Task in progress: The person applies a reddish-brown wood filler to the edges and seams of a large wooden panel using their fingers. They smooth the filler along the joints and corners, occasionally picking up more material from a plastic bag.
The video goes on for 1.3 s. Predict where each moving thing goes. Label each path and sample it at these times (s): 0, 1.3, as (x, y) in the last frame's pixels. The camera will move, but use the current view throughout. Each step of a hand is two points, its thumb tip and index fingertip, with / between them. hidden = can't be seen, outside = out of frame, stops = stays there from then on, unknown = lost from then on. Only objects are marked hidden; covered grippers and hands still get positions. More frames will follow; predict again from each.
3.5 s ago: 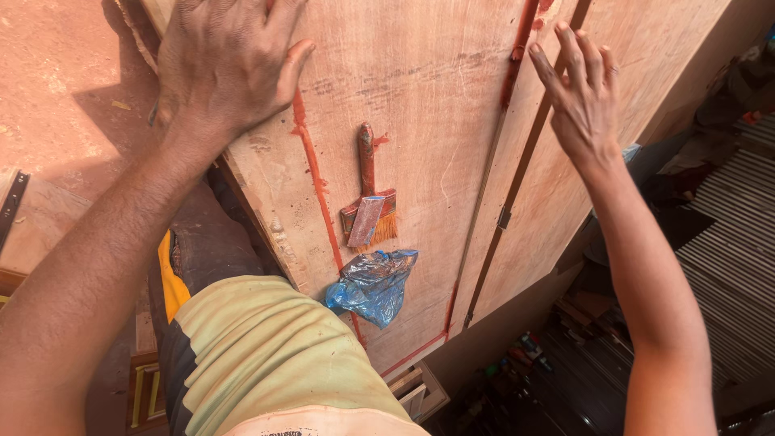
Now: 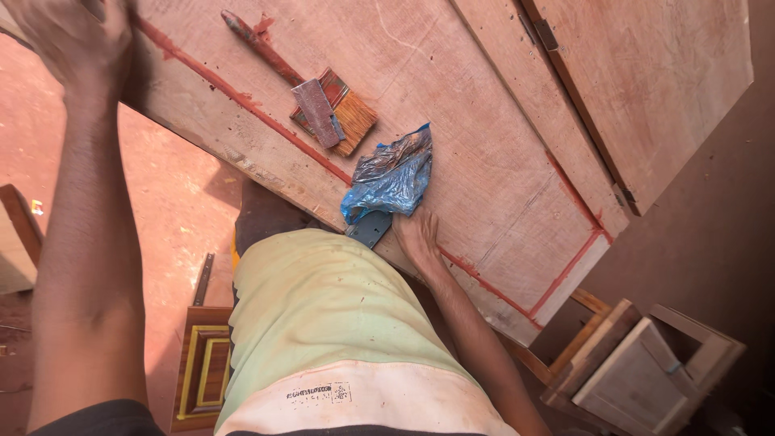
left hand: (110, 7)/outside (223, 62)/(191, 37)
right hand: (398, 205)/(400, 210) outside

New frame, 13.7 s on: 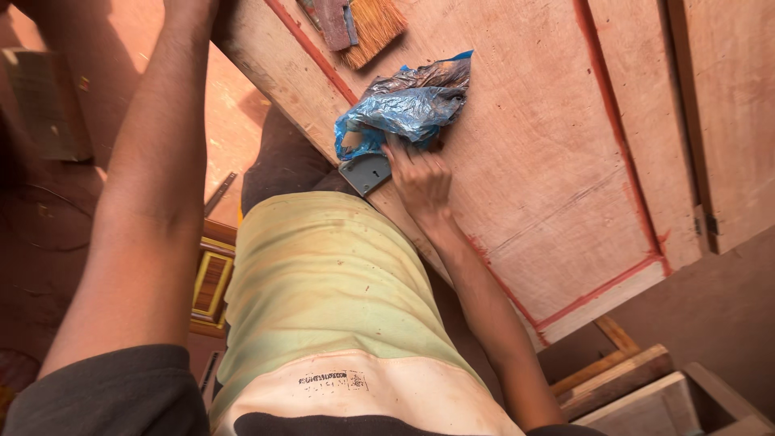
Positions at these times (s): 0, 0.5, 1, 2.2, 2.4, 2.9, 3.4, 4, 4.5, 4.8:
right hand: (396, 155)/(392, 130) (413, 147)/(400, 117) (407, 140)/(407, 132) (585, 123)/(612, 136) (606, 147)/(622, 161) (582, 98)/(614, 109) (579, 73)/(605, 88) (614, 150)/(635, 171) (613, 169)/(629, 183) (580, 116)/(614, 133)

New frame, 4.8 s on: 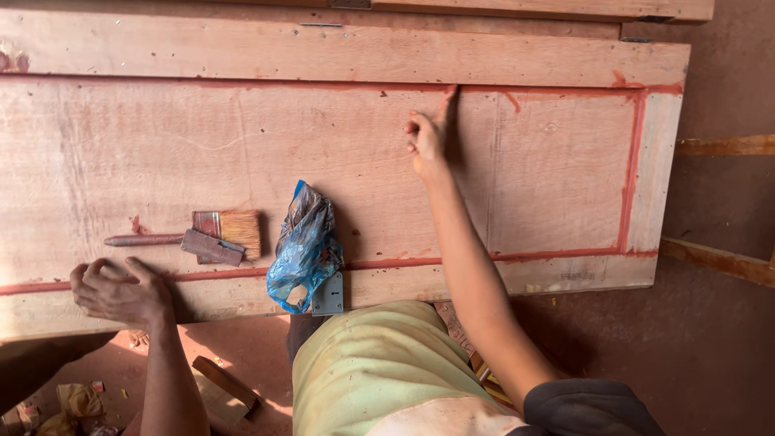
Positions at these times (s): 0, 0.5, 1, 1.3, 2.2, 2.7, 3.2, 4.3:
blue plastic bag of wood filler: (304, 248) (304, 248) (304, 248) (304, 248) (304, 248) (307, 244) (312, 236) (267, 234)
left hand: (122, 257)/(107, 268) (130, 264)/(106, 269) (123, 258)/(94, 263) (113, 266)/(91, 264) (111, 266)/(86, 257) (127, 261)/(104, 256) (129, 265)/(106, 262) outside
right hand: (415, 116)/(457, 91) (275, 128)/(309, 87) (256, 106)/(304, 82) (138, 101)/(202, 82) (196, 198)/(196, 180) (332, 251)/(339, 253) (328, 257)/(341, 260) (20, 71)/(15, 37)

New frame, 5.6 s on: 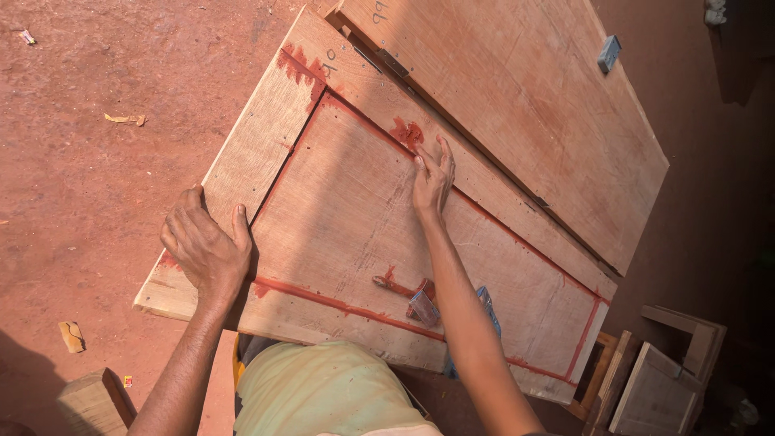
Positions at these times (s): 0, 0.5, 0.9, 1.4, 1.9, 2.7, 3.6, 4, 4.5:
left hand: (241, 208)/(196, 186) (242, 207)/(198, 186) (243, 207)/(199, 187) (246, 208)/(204, 187) (245, 207)/(203, 186) (243, 208)/(199, 188) (60, 329)/(34, 317) (73, 362)/(60, 348) (95, 378)/(86, 366)
right hand: (414, 157)/(420, 138) (411, 163)/(413, 143) (389, 146)/(396, 126) (375, 148)/(389, 128) (403, 164)/(421, 146) (369, 147)/(378, 124) (306, 181)/(309, 152) (245, 284)/(221, 271) (186, 343)/(126, 328)

